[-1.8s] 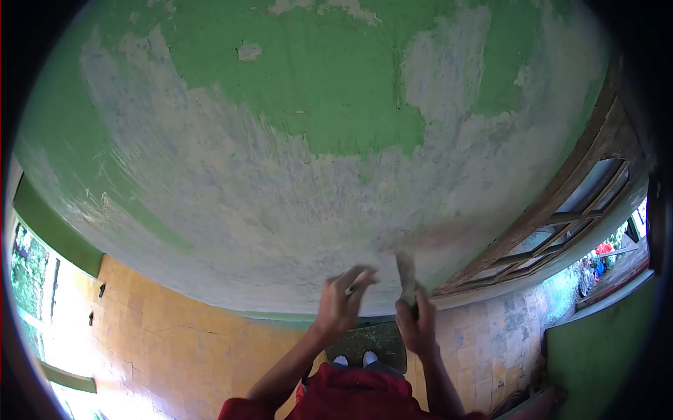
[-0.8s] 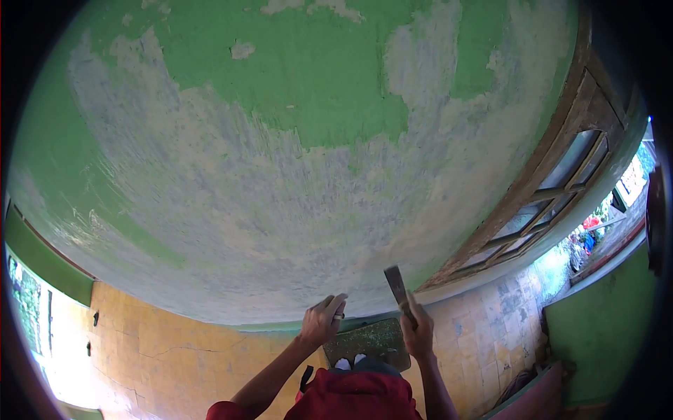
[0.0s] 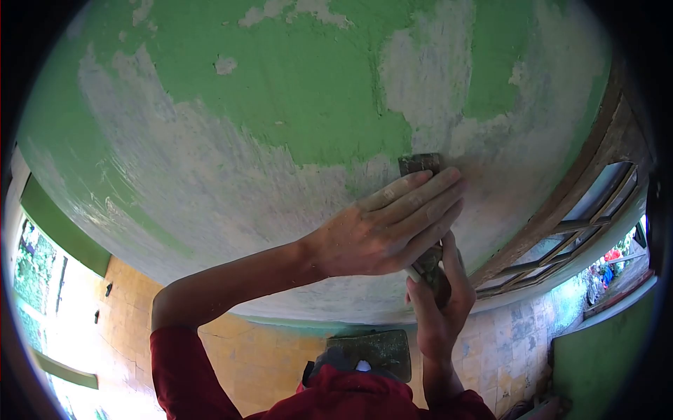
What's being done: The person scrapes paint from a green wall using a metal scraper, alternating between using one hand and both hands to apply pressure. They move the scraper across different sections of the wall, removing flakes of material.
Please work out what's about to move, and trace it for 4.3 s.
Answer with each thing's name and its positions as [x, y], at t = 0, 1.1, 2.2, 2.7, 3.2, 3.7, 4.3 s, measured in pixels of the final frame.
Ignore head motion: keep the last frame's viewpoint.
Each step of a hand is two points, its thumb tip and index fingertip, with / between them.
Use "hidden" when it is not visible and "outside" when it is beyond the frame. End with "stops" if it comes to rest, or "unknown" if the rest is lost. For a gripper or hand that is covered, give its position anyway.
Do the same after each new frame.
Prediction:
metal paint scraper: [428, 236] [438, 238] [434, 230] [434, 230] [432, 234] [433, 233] [442, 223]
white cigarette: [414, 274] [427, 274] [434, 266] [437, 268] [435, 268] [437, 268] [448, 259]
left hand: [423, 226]/[450, 199] [440, 222]/[443, 213] [433, 209]/[461, 189] [432, 211]/[447, 187] [436, 206]/[446, 192] [440, 206]/[446, 196] [442, 207]/[449, 185]
right hand: [417, 279]/[443, 224] [435, 286]/[445, 231] [430, 279]/[437, 230] [430, 283]/[440, 228] [424, 282]/[436, 233] [426, 276]/[437, 229] [435, 263]/[448, 219]

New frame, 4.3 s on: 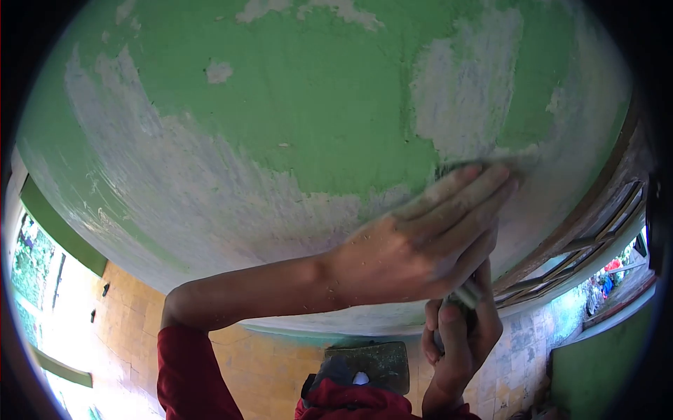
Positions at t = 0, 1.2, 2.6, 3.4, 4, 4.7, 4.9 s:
metal paint scraper: [460, 256] [461, 248] [465, 244] [467, 243] [459, 253] [453, 265] [453, 262]
white cigarette: [465, 295] [465, 286] [472, 279] [472, 279] [463, 288] [457, 294] [458, 292]
left hand: [461, 239]/[470, 216] [466, 239]/[474, 211] [472, 221]/[485, 205] [475, 223]/[483, 195] [465, 235]/[473, 209] [458, 241]/[471, 228] [459, 241]/[469, 229]
right hand: [451, 301]/[465, 249] [450, 298]/[460, 240] [456, 299]/[468, 239] [456, 296]/[471, 236] [452, 302]/[467, 242] [439, 303]/[450, 254] [440, 309]/[453, 258]

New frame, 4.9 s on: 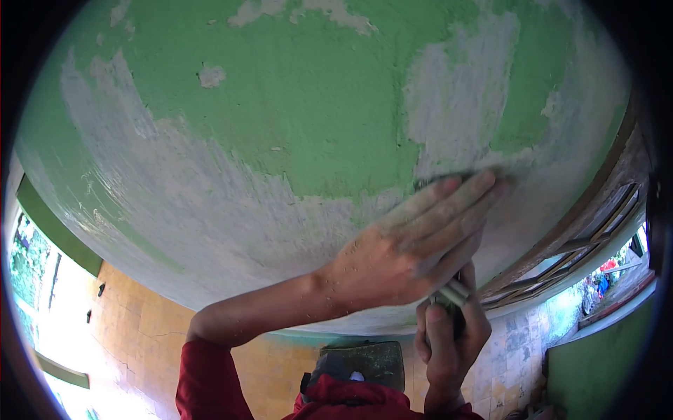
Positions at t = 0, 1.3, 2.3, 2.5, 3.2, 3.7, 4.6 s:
metal paint scraper: [446, 265] [432, 273] [446, 267] [442, 256] [434, 266] [444, 260] [451, 264]
white cigarette: [451, 294] [435, 303] [445, 303] [444, 290] [439, 299] [451, 291] [456, 293]
left hand: [452, 244]/[462, 231] [439, 255]/[448, 236] [450, 254]/[456, 234] [450, 237]/[460, 217] [444, 253]/[448, 244] [450, 248]/[457, 221] [455, 248]/[467, 214]
right hand: [433, 310]/[446, 260] [425, 311]/[438, 261] [432, 317]/[447, 259] [434, 303]/[445, 246] [424, 316]/[438, 266] [433, 310]/[447, 252] [440, 310]/[457, 251]

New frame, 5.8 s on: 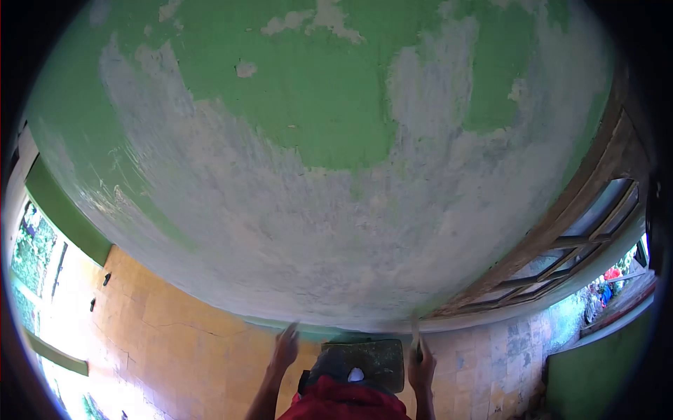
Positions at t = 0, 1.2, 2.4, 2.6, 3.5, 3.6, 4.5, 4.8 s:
metal paint scraper: [416, 342] [414, 251] [416, 232] [420, 211] [425, 219] [418, 234] [434, 218] [434, 213]
white cigarette: hidden [351, 264] [376, 198] [376, 169] [383, 166] [382, 189] [388, 166] [390, 160]
left hand: [295, 335]/[300, 324] [381, 247]/[400, 249] [411, 172]/[435, 217] [410, 140]/[442, 188] [414, 145]/[441, 193] [408, 153]/[436, 197] [419, 134]/[449, 186] [419, 128]/[450, 186]
right hand: [412, 350]/[419, 336] [403, 287]/[432, 246] [401, 288]/[426, 227] [404, 272]/[428, 203] [405, 278]/[431, 213] [403, 284]/[431, 221] [418, 278]/[438, 208] [419, 270]/[441, 201]

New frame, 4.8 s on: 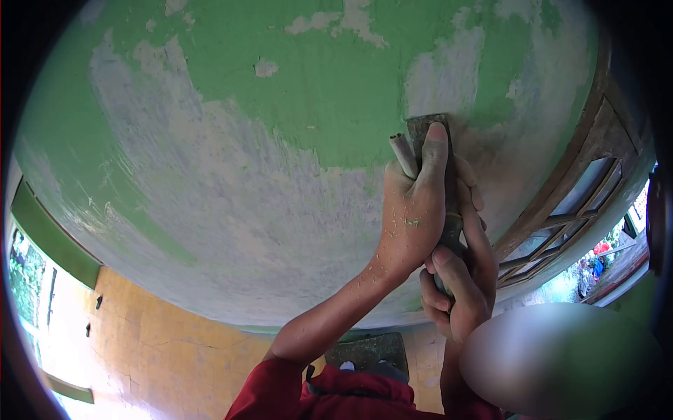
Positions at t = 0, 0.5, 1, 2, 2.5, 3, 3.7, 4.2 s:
metal paint scraper: [448, 204] [448, 197] [441, 218] [439, 218] [440, 210] [437, 215] [447, 266] [420, 378]
white cigarette: [404, 156] [401, 148] [397, 175] [396, 172] [395, 163] [396, 173] [345, 297] hidden
left hand: [431, 126]/[459, 178] [430, 123]/[455, 174] [424, 142]/[452, 191] [427, 134]/[451, 185] [424, 126]/[451, 181] [426, 141]/[452, 197] [358, 280]/[368, 283] [300, 369]/[297, 367]
right hand: [441, 256]/[449, 192] [435, 251]/[446, 186] [431, 272]/[442, 207] [428, 266]/[441, 203] [424, 268]/[439, 204] [421, 269]/[436, 210] [435, 285]/[453, 252] [416, 374]/[417, 373]

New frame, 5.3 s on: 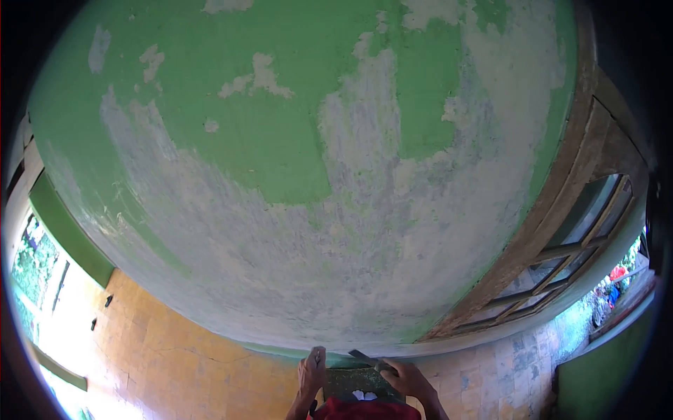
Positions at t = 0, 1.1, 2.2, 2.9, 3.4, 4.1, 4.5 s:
metal paint scraper: [374, 363] [469, 237] [476, 231] [479, 236] [481, 227] [488, 220] [485, 231]
white cigarette: [317, 359] [452, 271] [471, 259] [474, 262] [476, 253] [484, 242] [478, 252]
left hand: [322, 350]/[323, 352] [460, 222]/[495, 195] [466, 210]/[489, 176] [468, 218]/[490, 179] [470, 213]/[490, 170] [477, 209]/[491, 152] [473, 211]/[490, 164]
right hand: [382, 373]/[382, 361] [467, 277]/[476, 218] [486, 266]/[480, 219] [489, 260]/[482, 214] [495, 253]/[487, 205] [502, 246]/[495, 196] [502, 249]/[497, 199]

